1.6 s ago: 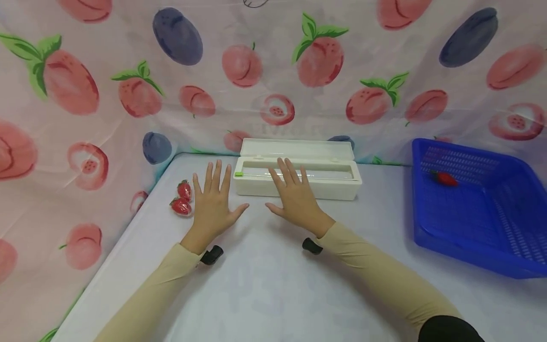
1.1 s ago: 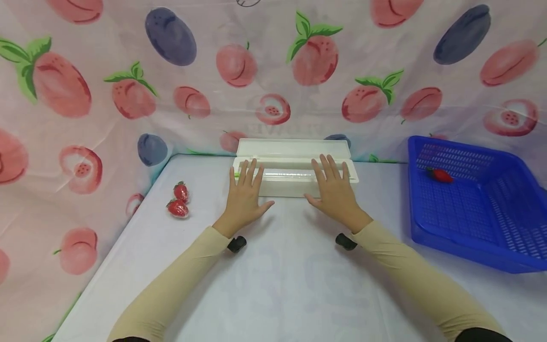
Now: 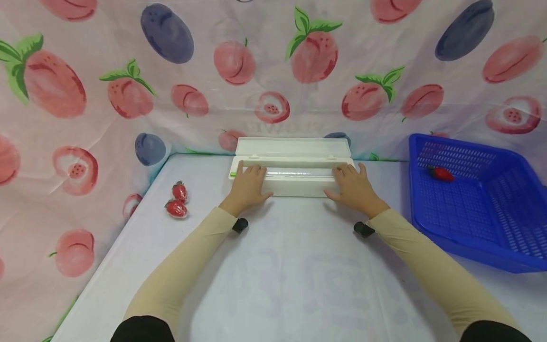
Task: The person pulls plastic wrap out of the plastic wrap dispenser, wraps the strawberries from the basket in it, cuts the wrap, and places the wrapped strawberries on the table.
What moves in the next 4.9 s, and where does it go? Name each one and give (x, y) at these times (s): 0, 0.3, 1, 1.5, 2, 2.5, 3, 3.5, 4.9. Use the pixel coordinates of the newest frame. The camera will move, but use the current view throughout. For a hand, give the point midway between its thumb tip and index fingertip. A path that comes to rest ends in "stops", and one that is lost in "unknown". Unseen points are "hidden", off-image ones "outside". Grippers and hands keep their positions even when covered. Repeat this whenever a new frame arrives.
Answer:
left hand: (270, 181) (270, 180) (273, 178) (270, 169) (271, 169) (263, 164) (262, 165) (258, 167) (253, 160)
right hand: (331, 182) (330, 180) (331, 175) (334, 167) (334, 167) (337, 165) (337, 166) (338, 164) (344, 158)

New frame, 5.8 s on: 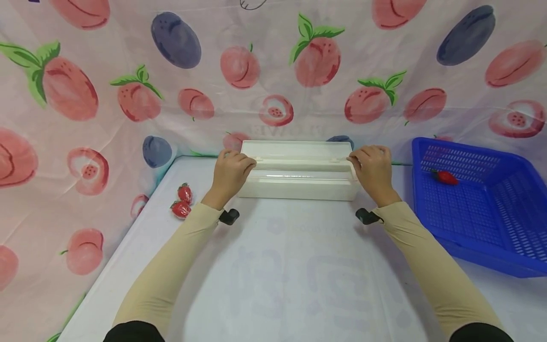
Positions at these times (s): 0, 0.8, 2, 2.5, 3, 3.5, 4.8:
clear plastic wrap sheet: (302, 169) (302, 167) (304, 168) (304, 171) (303, 186) (301, 210) (298, 212)
left hand: (256, 164) (256, 159) (252, 158) (250, 166) (249, 198) (252, 224) (247, 235)
right hand: (351, 156) (355, 151) (364, 151) (367, 160) (366, 196) (355, 229) (352, 238)

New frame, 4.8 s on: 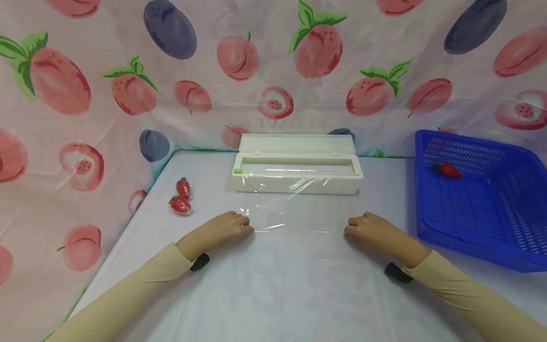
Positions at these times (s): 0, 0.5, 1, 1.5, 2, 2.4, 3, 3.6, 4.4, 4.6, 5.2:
left hand: (247, 232) (245, 234) (249, 229) (250, 227) (249, 227) (252, 226) (241, 179) (242, 172) (240, 176) stops
right hand: (352, 234) (352, 235) (347, 228) (345, 227) (345, 228) (346, 226) (361, 201) (423, 152) (453, 146) (453, 148) (454, 165)

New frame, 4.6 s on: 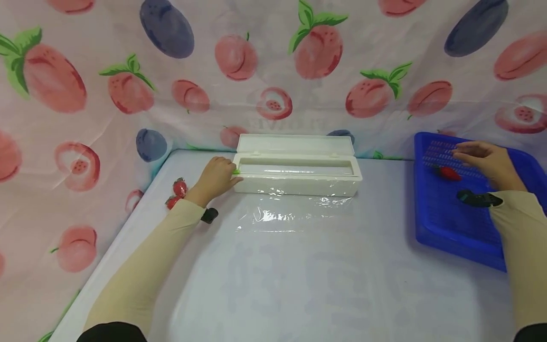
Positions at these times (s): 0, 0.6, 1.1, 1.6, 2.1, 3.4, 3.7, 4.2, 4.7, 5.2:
red strawberry with green leaves: (449, 174) (449, 174) (449, 174) (437, 173) (433, 174) (431, 169) (431, 168) (433, 164) (451, 154) (467, 139)
right hand: (452, 150) (453, 167) (452, 173) (445, 177) (437, 179) (433, 172) (429, 170) (429, 167) (447, 156) (465, 141)

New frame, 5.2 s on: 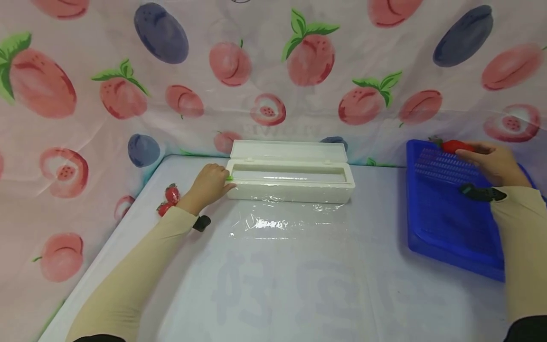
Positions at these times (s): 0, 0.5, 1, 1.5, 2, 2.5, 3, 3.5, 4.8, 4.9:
red strawberry with green leaves: (456, 147) (436, 140) (371, 163) (320, 195) (306, 208) (300, 213) (295, 219) stops
left hand: (233, 183) (233, 183) (233, 182) (233, 182) (233, 181) (233, 181) (233, 181) (237, 174) (287, 220) (287, 220)
right hand: (455, 148) (436, 143) (371, 164) (322, 196) (308, 206) (303, 213) (298, 219) (296, 218) (302, 218) (303, 218)

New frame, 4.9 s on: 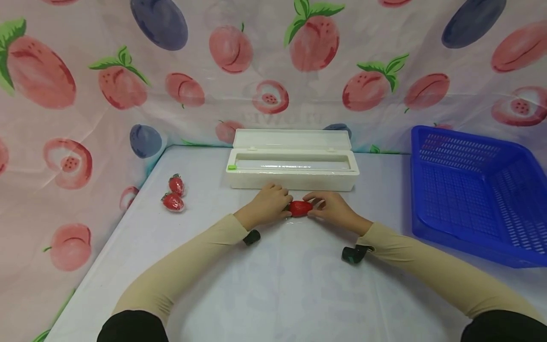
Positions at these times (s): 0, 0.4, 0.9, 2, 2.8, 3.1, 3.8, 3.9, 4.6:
left hand: (291, 209) (289, 210) (282, 206) (278, 219) (275, 215) (275, 214) (274, 211) stops
right hand: (307, 207) (307, 208) (312, 208) (321, 223) (317, 218) (319, 217) (320, 213) stops

